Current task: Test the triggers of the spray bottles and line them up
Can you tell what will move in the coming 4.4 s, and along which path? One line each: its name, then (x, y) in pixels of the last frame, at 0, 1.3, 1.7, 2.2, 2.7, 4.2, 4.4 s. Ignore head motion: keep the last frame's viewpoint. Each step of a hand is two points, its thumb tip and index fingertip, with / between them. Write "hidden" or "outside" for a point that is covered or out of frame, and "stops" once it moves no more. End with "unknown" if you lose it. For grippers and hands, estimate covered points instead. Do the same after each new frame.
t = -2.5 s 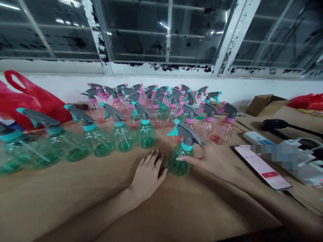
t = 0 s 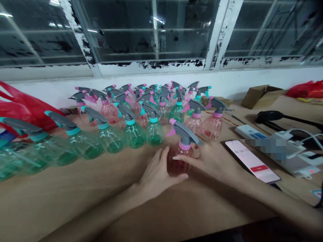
pink spray bottle with pink trigger: (183, 152) (183, 143) (180, 144) (176, 142) (176, 142) (178, 145) (180, 147)
left hand: (183, 175)/(171, 144) (171, 182)/(171, 156) (171, 179)/(169, 156) (169, 177)/(167, 158) (166, 174)/(166, 158) stops
right hand: (177, 157)/(187, 151) (175, 138)/(180, 139) (172, 138)/(170, 133) (169, 138)/(165, 130) (170, 140)/(166, 130) (174, 136)/(172, 141) (176, 136)/(172, 139)

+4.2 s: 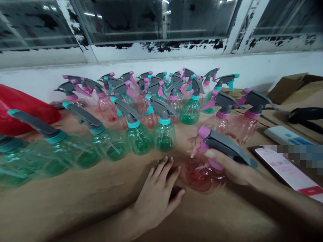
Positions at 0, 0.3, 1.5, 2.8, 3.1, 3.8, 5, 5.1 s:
right hand: (203, 152)/(194, 154) (203, 149)/(195, 152) (200, 150)/(191, 143) (198, 148)/(192, 147) (200, 147)/(195, 152) (201, 150)/(195, 146) stops

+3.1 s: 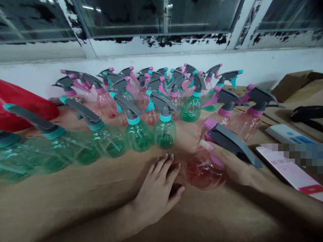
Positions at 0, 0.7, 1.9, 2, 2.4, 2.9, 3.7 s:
right hand: (202, 144)/(196, 150) (203, 147)/(196, 143) (204, 148)/(194, 144) (204, 148)/(195, 144) (207, 148)/(192, 149) (207, 144)/(200, 144) (203, 146)/(193, 137)

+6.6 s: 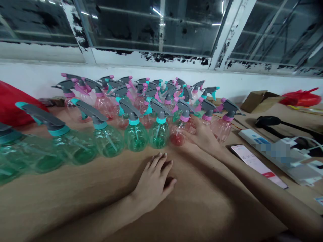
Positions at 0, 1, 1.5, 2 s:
pink spray bottle with pink trigger: (206, 120) (206, 123) (216, 138) (194, 164)
left hand: (173, 179)/(172, 164) (174, 173)/(173, 159) (181, 170)/(184, 157) (187, 189)/(176, 152)
right hand: (180, 130)/(186, 116) (201, 123)/(207, 119) (210, 139)/(216, 134) (188, 169)/(195, 157)

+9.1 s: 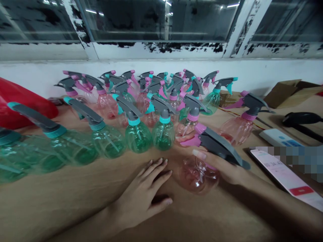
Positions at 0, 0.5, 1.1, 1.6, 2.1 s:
right hand: (193, 154)/(179, 151) (193, 154)/(179, 153) (194, 153)/(181, 151) (195, 154)/(183, 145) (194, 155)/(180, 154)

